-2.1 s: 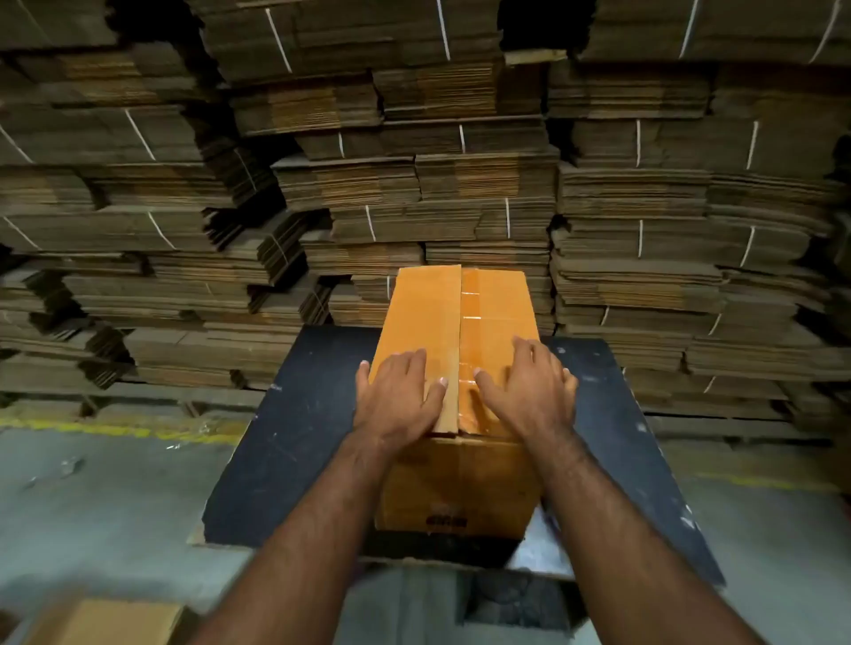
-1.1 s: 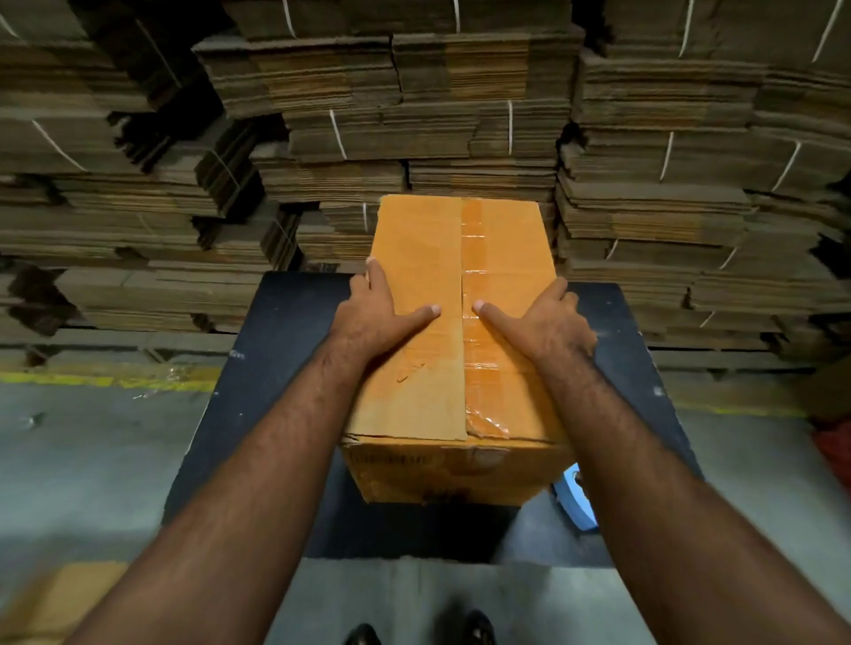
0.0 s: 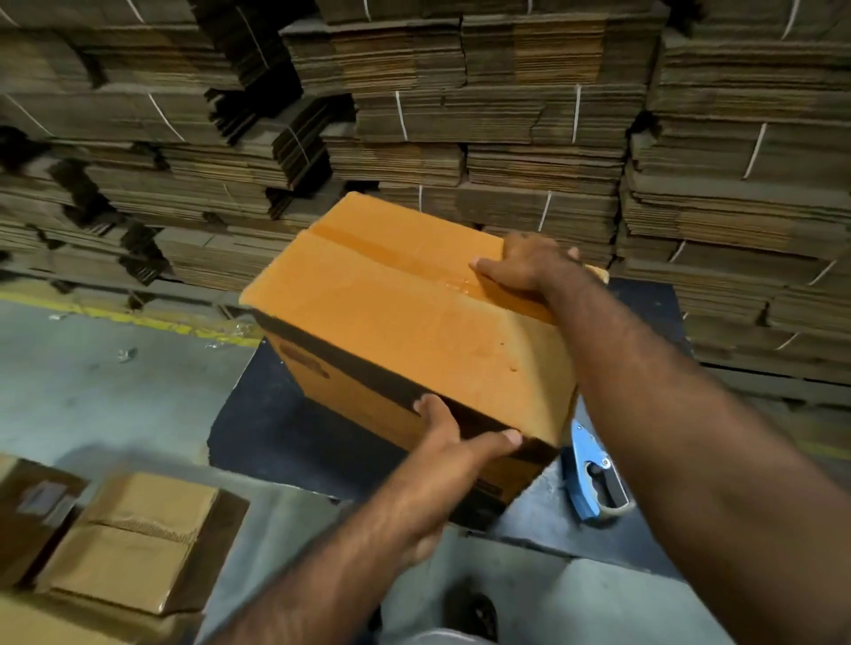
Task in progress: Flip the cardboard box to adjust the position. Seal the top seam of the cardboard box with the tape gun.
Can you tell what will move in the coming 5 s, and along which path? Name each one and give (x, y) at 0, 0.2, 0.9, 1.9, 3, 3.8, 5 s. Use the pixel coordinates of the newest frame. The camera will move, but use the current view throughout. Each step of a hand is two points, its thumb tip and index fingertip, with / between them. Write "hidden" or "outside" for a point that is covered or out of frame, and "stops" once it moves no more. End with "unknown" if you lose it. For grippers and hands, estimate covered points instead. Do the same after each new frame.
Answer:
orange cardboard box: (419, 339) (416, 338) (403, 346) (440, 323) (451, 325) stops
blue tape gun: (594, 475) (594, 475) (594, 475) (594, 475) (670, 414) (409, 237) (508, 249)
left hand: (522, 431)/(428, 392) (443, 412)/(432, 393) (338, 293)/(338, 255) (381, 283)/(362, 245) (382, 283)/(359, 248) (326, 200)/(376, 244) (471, 196)/(467, 211)
right hand: (471, 261)/(508, 246) (462, 254)/(501, 235) (483, 327)/(537, 308) (571, 294)/(611, 271) (654, 419)/(696, 400) (401, 277)/(438, 212) (473, 282)/(522, 217)

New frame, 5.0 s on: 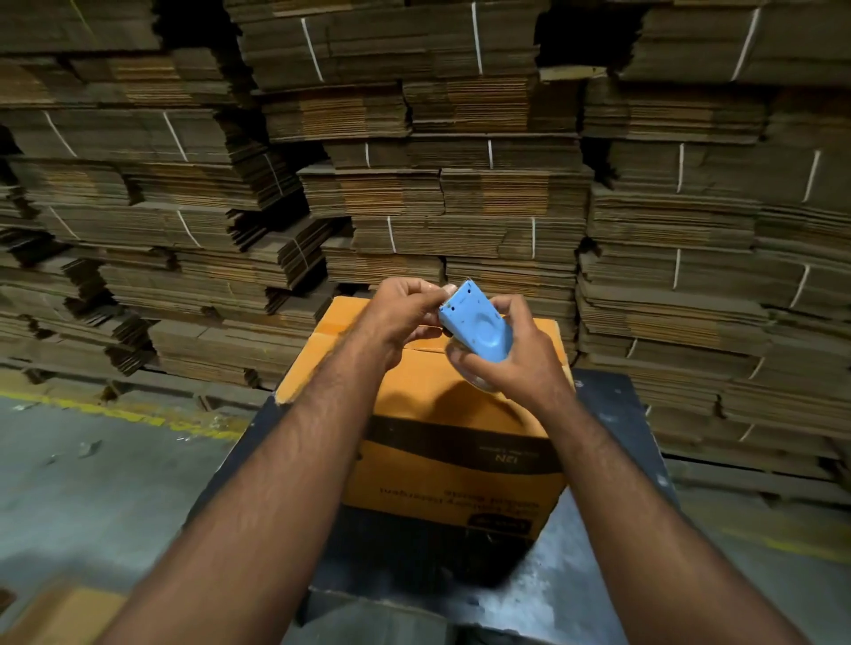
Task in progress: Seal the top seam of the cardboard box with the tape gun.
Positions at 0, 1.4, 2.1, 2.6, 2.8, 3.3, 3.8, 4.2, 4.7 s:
blue tape gun: (476, 327) (346, 314) (337, 319) (334, 317) (338, 314) (348, 315) (376, 321) (377, 319) (369, 313)
left hand: (450, 292)/(447, 303) (303, 316)/(298, 327) (307, 336)/(298, 343) (312, 339)/(304, 316) (316, 335)/(317, 339) (342, 342)/(329, 308) (354, 347)/(343, 316) (351, 338)/(335, 310) (339, 338)/(320, 308)
right hand: (452, 355)/(487, 308) (345, 331)/(372, 303) (335, 341)/(364, 309) (335, 336)/(364, 303) (335, 335)/(364, 302) (342, 333)/(354, 304) (361, 339)/(370, 309) (362, 336)/(373, 306) (356, 333)/(364, 303)

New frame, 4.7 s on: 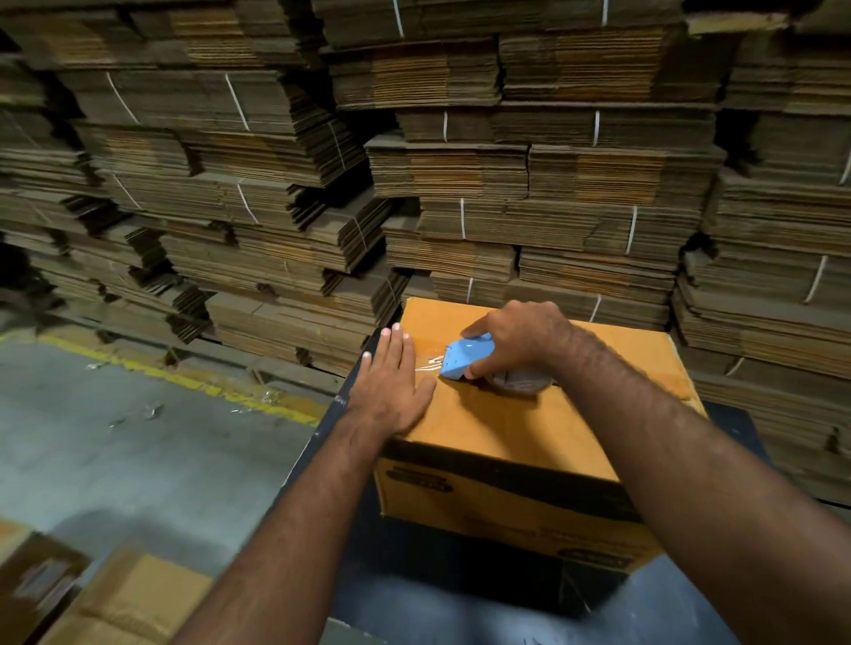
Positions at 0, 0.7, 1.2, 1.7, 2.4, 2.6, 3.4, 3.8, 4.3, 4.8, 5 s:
blue tape gun: (485, 360) (474, 355) (502, 366) (501, 366) (532, 374) (533, 373) (590, 383) (581, 384) stops
left hand: (433, 373)/(408, 330) (434, 375)/(422, 331) (445, 373)/(442, 333) (455, 377)/(456, 340) (464, 384)/(466, 345) (487, 379)/(486, 342) (480, 386)/(478, 349) (529, 402)/(521, 360) (524, 401)/(523, 359) (521, 402)/(524, 367) (512, 396)/(478, 351)
right hand: (460, 374)/(463, 329) (449, 360)/(453, 319) (475, 370)/(478, 326) (476, 370)/(480, 324) (503, 378)/(508, 335) (505, 378)/(511, 333) (557, 385)/(556, 342) stops

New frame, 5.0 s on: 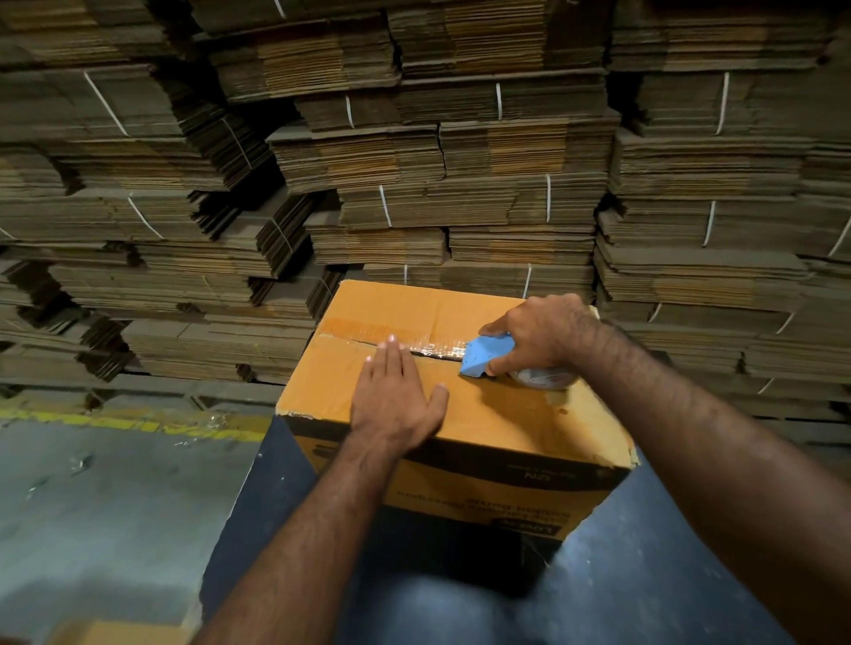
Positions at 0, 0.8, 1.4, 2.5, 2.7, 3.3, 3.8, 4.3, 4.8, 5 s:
orange cardboard box: (457, 406) (457, 406) (457, 406) (437, 383) (425, 383) (427, 396) stops
blue tape gun: (507, 359) (507, 358) (576, 362) (563, 352) (557, 355) (595, 358) (643, 367) (671, 378) (664, 386) (644, 390)
left hand: (442, 382)/(405, 342) (473, 383)/(461, 340) (458, 381)/(450, 339) (533, 404)/(503, 335) (548, 430)/(496, 344) (569, 417)/(500, 345) (607, 417)/(563, 343) (614, 419)/(570, 341) (616, 412)/(600, 350) (618, 411)/(601, 351)
right hand: (478, 369)/(479, 323) (481, 363)/(481, 322) (542, 372)/(535, 327) (532, 360)/(533, 319) (526, 364)/(527, 322) (560, 365)/(554, 322) (609, 373)/(597, 329) (648, 382)/(628, 341) (647, 387)/(628, 347) (626, 389)/(613, 355)

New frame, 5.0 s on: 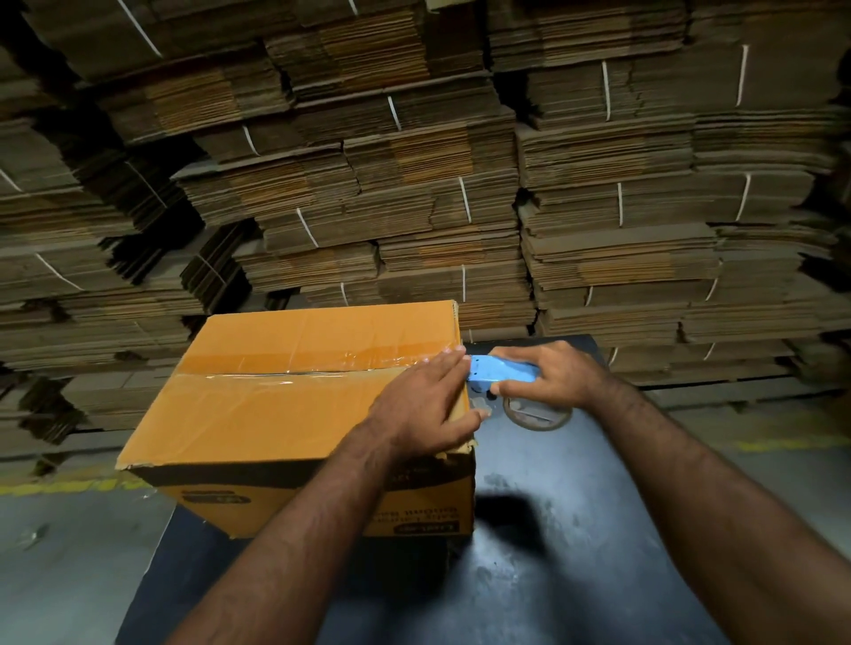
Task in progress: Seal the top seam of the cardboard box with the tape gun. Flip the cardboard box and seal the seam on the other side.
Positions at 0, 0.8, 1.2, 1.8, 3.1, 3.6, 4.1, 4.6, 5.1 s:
orange cardboard box: (311, 418) (311, 418) (311, 418) (311, 418) (311, 418) (312, 406) (326, 386) (349, 401) (331, 450)
blue tape gun: (515, 380) (540, 468) (523, 486) (521, 517) stops
left hand: (484, 406)/(471, 348) (485, 406)/(473, 359) (472, 390)/(464, 342) (448, 392)/(443, 353) (164, 392)/(184, 374) (198, 459)/(172, 358) (273, 391)/(241, 387) (274, 358)/(250, 340) (230, 492)/(214, 442)
right hand: (497, 382)/(497, 348) (529, 480)/(535, 456) (510, 492)/(516, 469) (467, 339)/(429, 363) (181, 405)/(197, 371) (290, 329)/(331, 304) (340, 309)/(383, 289) (380, 362)/(418, 343) (374, 459)/(411, 415)

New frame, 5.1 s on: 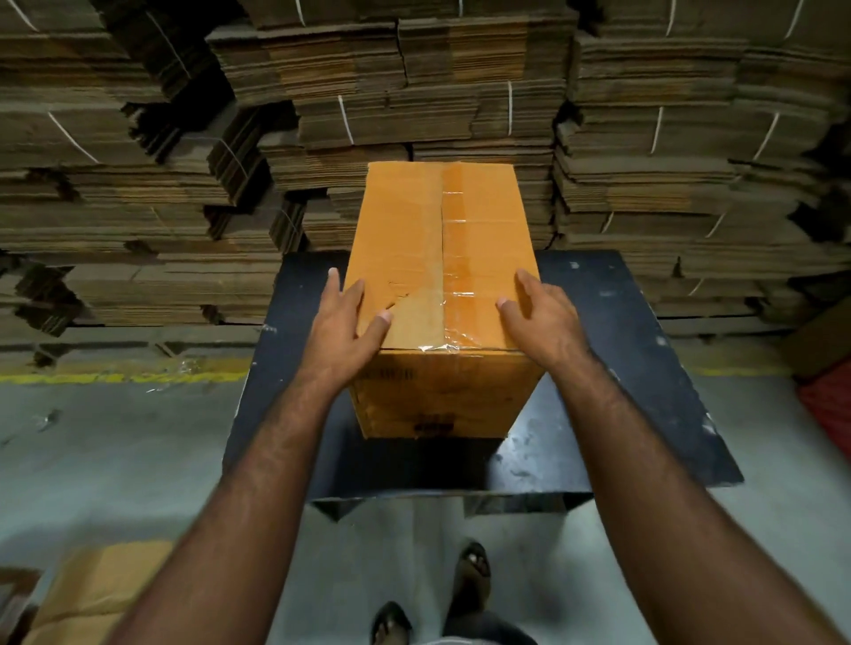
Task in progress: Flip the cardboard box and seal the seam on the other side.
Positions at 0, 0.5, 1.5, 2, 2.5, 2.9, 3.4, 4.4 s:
blue tape gun: (579, 375) (579, 375) (581, 371) (649, 284) (492, 294) (464, 290) (477, 261) (442, 312)
left hand: (389, 310)/(359, 275) (428, 330)/(378, 286) (541, 328)/(499, 286) (547, 242)/(553, 268) (450, 242)/(459, 255) (406, 208)/(423, 247) (414, 212)/(422, 227) (349, 296)/(347, 305)
right hand: (504, 296)/(526, 268) (497, 323)/(505, 292) (588, 384)/(592, 358) (623, 314)/(647, 266) (478, 335)/(499, 261) (446, 337)/(473, 254) (466, 297)/(486, 221) (432, 341)/(436, 279)

